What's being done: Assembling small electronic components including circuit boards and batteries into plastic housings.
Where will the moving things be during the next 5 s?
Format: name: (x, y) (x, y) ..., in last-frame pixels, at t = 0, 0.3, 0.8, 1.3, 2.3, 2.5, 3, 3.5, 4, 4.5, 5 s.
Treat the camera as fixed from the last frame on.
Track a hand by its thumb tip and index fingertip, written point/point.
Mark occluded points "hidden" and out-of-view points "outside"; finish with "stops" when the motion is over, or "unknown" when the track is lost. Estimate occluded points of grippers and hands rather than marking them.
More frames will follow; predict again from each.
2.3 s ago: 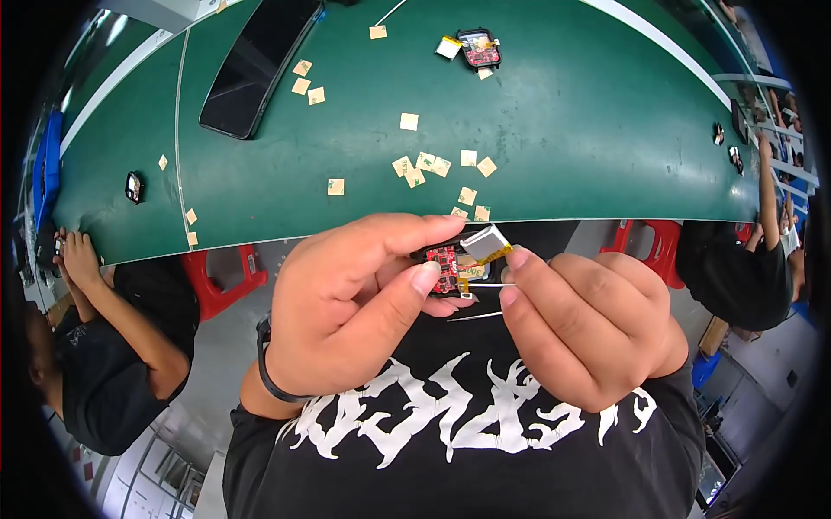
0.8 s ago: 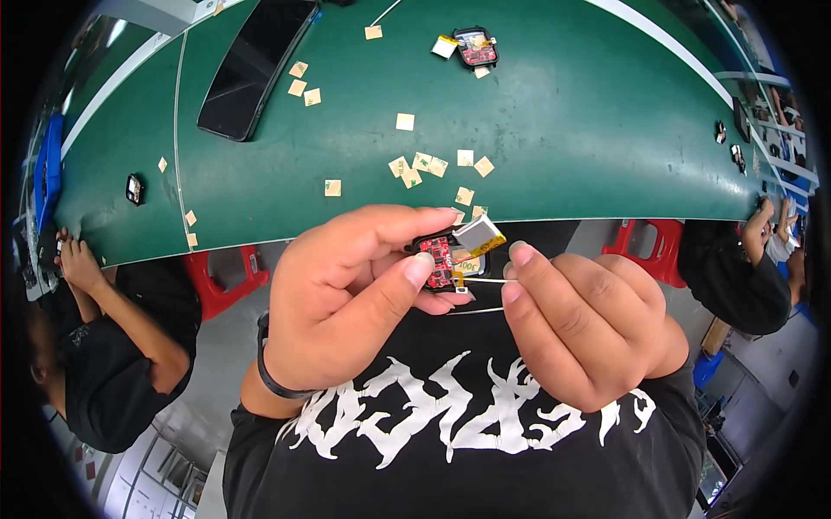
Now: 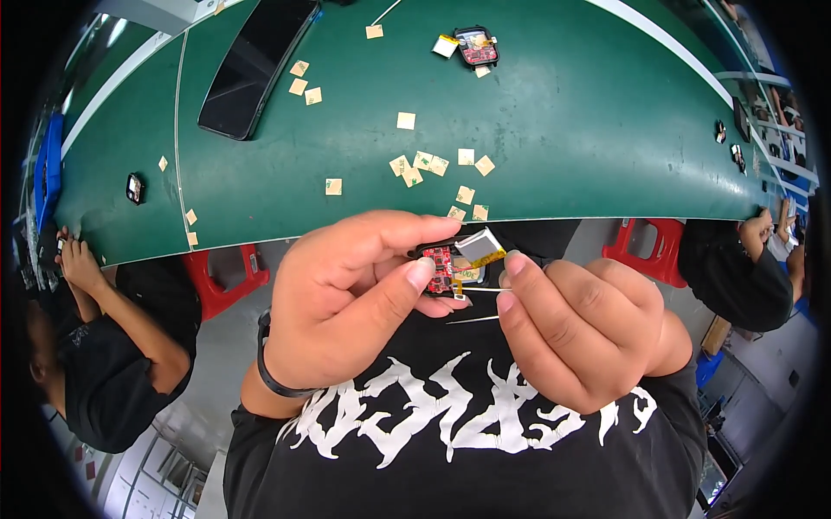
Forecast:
black watch housing with red circuit board and battery: (451, 265) (450, 268) (461, 270) (447, 258) (462, 279) (461, 281) (464, 286) (460, 288) stops
metal tweezers: (493, 304) (490, 307) (499, 307) (534, 304) (493, 317) (491, 320) (495, 319) (494, 327) (498, 323) (491, 328) (485, 323)
left hand: (423, 264)/(449, 220) (424, 266)/(448, 227) (434, 270)/(457, 228) (418, 253)/(444, 214) (433, 274)/(457, 231) (432, 278)/(457, 236) (432, 283)/(464, 245) (428, 284)/(464, 245) (429, 281)/(464, 238) (426, 285)/(458, 247) (435, 302)/(458, 257)
right hand: (528, 299)/(534, 294) (522, 302)/(532, 299) (534, 305)/(536, 298) (567, 295)/(567, 292) (526, 309)/(530, 307) (524, 313)/(527, 311) (531, 311)/(535, 312) (528, 315)/(523, 317) (532, 310)/(535, 311) (524, 323)/(523, 318) (524, 316)/(524, 313)

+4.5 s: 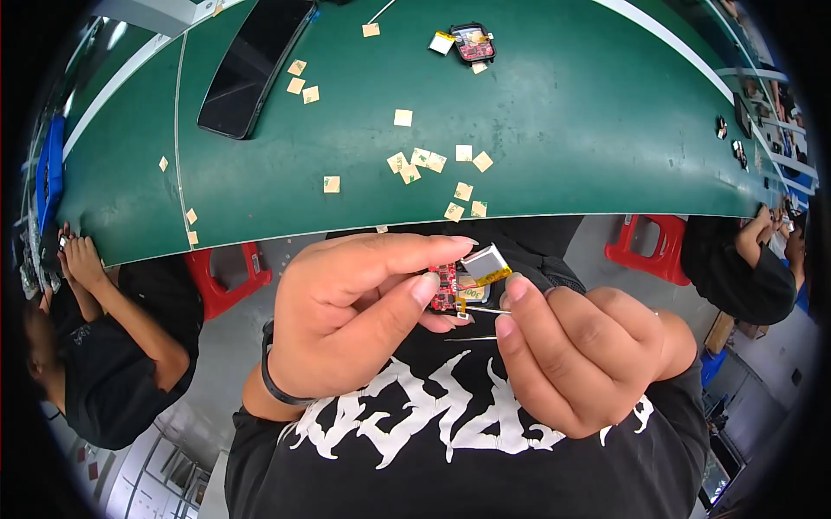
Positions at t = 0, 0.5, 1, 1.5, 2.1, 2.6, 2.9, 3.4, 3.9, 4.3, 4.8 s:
black watch housing with red circuit board and battery: (460, 284) (456, 282) (434, 238) (423, 239) (425, 236) (439, 224) (424, 222) (414, 218) (428, 223) (416, 221) (414, 228)
metal tweezers: (492, 324) (487, 320) (489, 268) (523, 259) (507, 231) (468, 242) (465, 239) (466, 238) (466, 239) (477, 234) (481, 233)
left hand: (426, 281)/(458, 243) (435, 298)/(458, 253) (415, 255)/(425, 209) (399, 253)/(409, 201) (398, 262)/(403, 214) (395, 250)/(402, 225) (402, 243)/(387, 224) (400, 228)/(388, 209) (407, 240)/(402, 223) (396, 222)/(394, 202) (424, 239)/(414, 197)
right hand: (526, 319)/(524, 314) (526, 313)/(526, 309) (529, 285)/(532, 259) (533, 269)/(525, 233) (514, 256)/(513, 212) (464, 267)/(487, 207) (458, 261)/(496, 222) (468, 257)/(500, 242) (463, 258)/(502, 243) (473, 249)/(507, 232) (446, 243)/(453, 217)

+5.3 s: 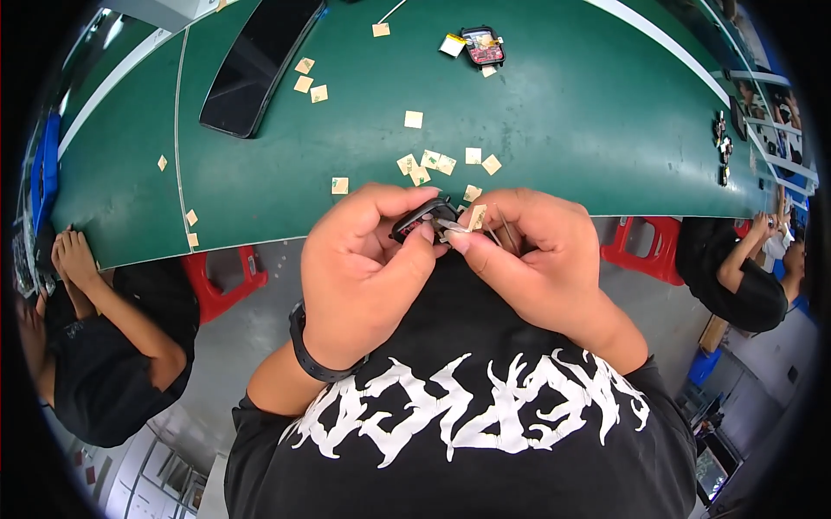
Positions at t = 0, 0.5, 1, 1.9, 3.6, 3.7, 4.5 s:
black watch housing with red circuit board and battery: (427, 221) (420, 218) (411, 212) (372, 204) (97, 151) (97, 151) hidden
black watch housing with red circuit board and battery: (482, 47) (482, 47) (482, 47) (482, 47) (433, 151) (435, 152) (445, 164)
metal tweezers: (500, 235) (483, 235) (495, 227) (480, 192) (527, 166) (528, 166) (495, 168)
left hand: (427, 230)/(435, 192) (428, 231)/(436, 189) (429, 225)/(433, 180) (412, 225)/(426, 187) (445, 161)/(447, 126) (447, 164)/(448, 127) (460, 173)/(460, 141)
right hand: (468, 244)/(468, 227) (462, 230)/(463, 217) (459, 222)/(456, 209) (424, 233)/(438, 197) (502, 160)/(551, 184) (500, 166)/(556, 188) (502, 177)/(518, 192)

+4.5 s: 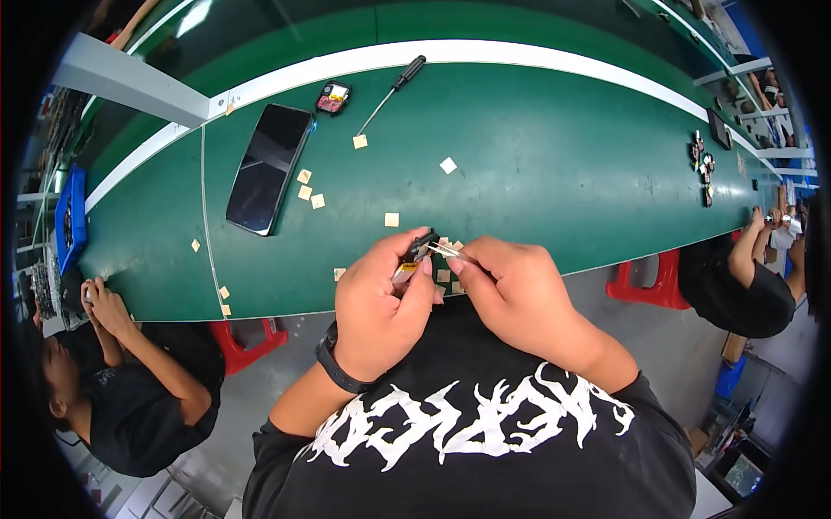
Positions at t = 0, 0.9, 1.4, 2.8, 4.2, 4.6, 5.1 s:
black watch housing with red circuit board and battery: (415, 254) (422, 279) (433, 268) (438, 276) (409, 259) stops
metal tweezers: (454, 254) (451, 272) (480, 256) (493, 253) (475, 273) (473, 280) (447, 264)
left hand: (427, 262)/(426, 235) (447, 286)/(448, 271) (437, 272)/(446, 264) (438, 288)/(456, 257) (400, 255)/(415, 249) (402, 260)/(410, 243) (404, 260)/(409, 234)
right hand: (460, 261)/(476, 271) (437, 286)/(427, 263) (462, 266)/(461, 257) (457, 269)/(470, 268) (452, 276)/(488, 288) (445, 299)/(480, 294) (455, 280)/(461, 269)

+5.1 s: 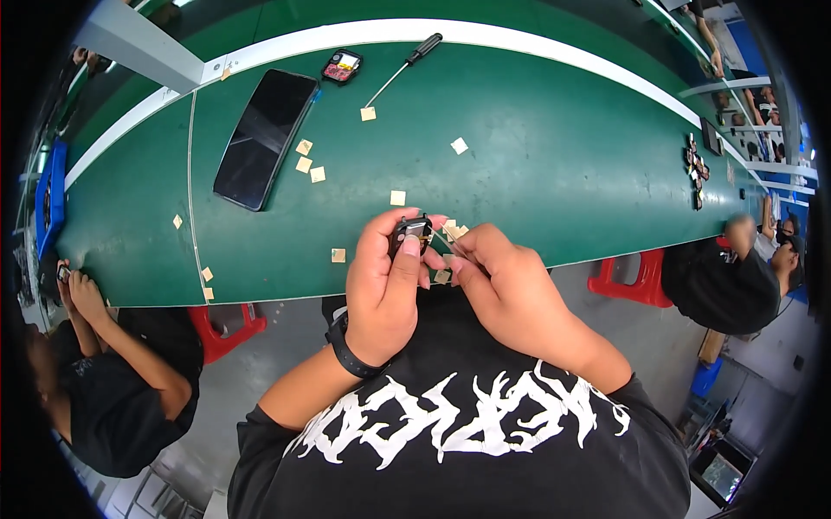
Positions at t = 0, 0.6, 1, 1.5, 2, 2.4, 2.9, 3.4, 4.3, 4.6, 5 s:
black watch housing with red circuit board and battery: (412, 235) (414, 241) (420, 237) (415, 236) (411, 236) (397, 247) (137, 258) (125, 245) (105, 223) (105, 223) hidden
metal tweezers: (454, 247) (449, 246) (463, 241) (454, 236) (462, 260) (546, 214) (575, 188) (592, 167) (614, 137) (612, 105) (608, 67)
bunch of black watch housings with batteries: (696, 170) (696, 170) (696, 170) (696, 170) (696, 170) (696, 170) (696, 170) (689, 167) (624, 144) (573, 162) (573, 162)
left hand: (411, 240)/(416, 214) (424, 247)/(433, 208) (429, 249)/(438, 217) (426, 247)/(435, 221) (422, 241)/(439, 226) (410, 243)/(425, 248) (145, 255)/(146, 249) (125, 233)/(127, 235) (122, 250)/(118, 250) (127, 276)/(123, 274) (334, 235)/(329, 210)
right hand: (461, 264)/(469, 253) (466, 256)/(460, 246) (458, 251)/(452, 231) (433, 243)/(435, 229) (451, 249)/(443, 226) (535, 213)/(531, 204) (578, 187)/(581, 180) (699, 173)/(702, 164) (613, 129)/(610, 109) (623, 88)/(623, 70) (595, 80)/(604, 81)

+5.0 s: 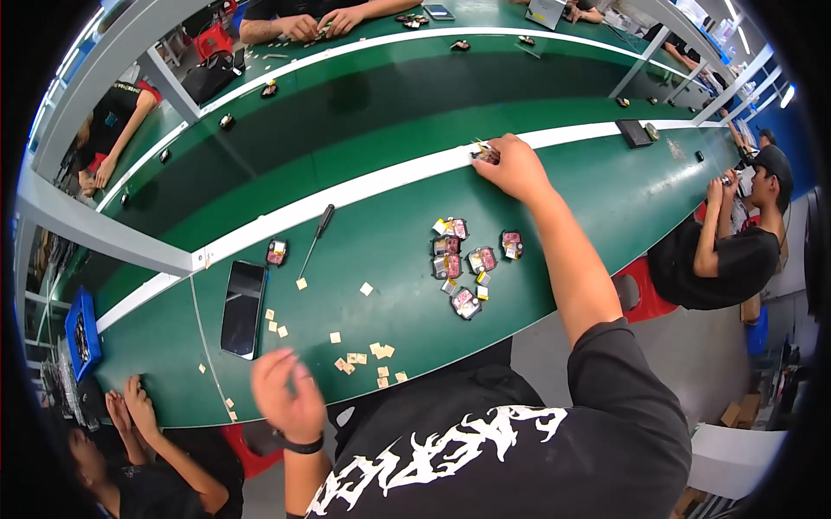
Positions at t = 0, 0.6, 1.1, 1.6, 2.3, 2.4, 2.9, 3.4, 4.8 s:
metal tweezers: (484, 148) (431, 322) (417, 341) (422, 339) (399, 349) (398, 348) (401, 349) (400, 348) (410, 343)
black watch housing with red circuit board and battery: (486, 154) (378, 343) (370, 362) (363, 348) (380, 346) stops
left hand: (294, 369)/(286, 356) (373, 359)/(374, 322) (383, 369)/(370, 345) (370, 354)/(362, 337) (380, 357)/(373, 339) (380, 357)/(372, 339) (382, 356)/(376, 339) (377, 356)/(372, 339) (380, 363)/(381, 345)
right hand: (476, 168)/(488, 161) (425, 340)/(430, 322) (393, 362)/(392, 359) (410, 349)/(406, 344) (396, 358)/(402, 363) (395, 357)/(402, 363) (397, 360)/(405, 364) (394, 359)/(400, 361) (392, 353)/(399, 353)

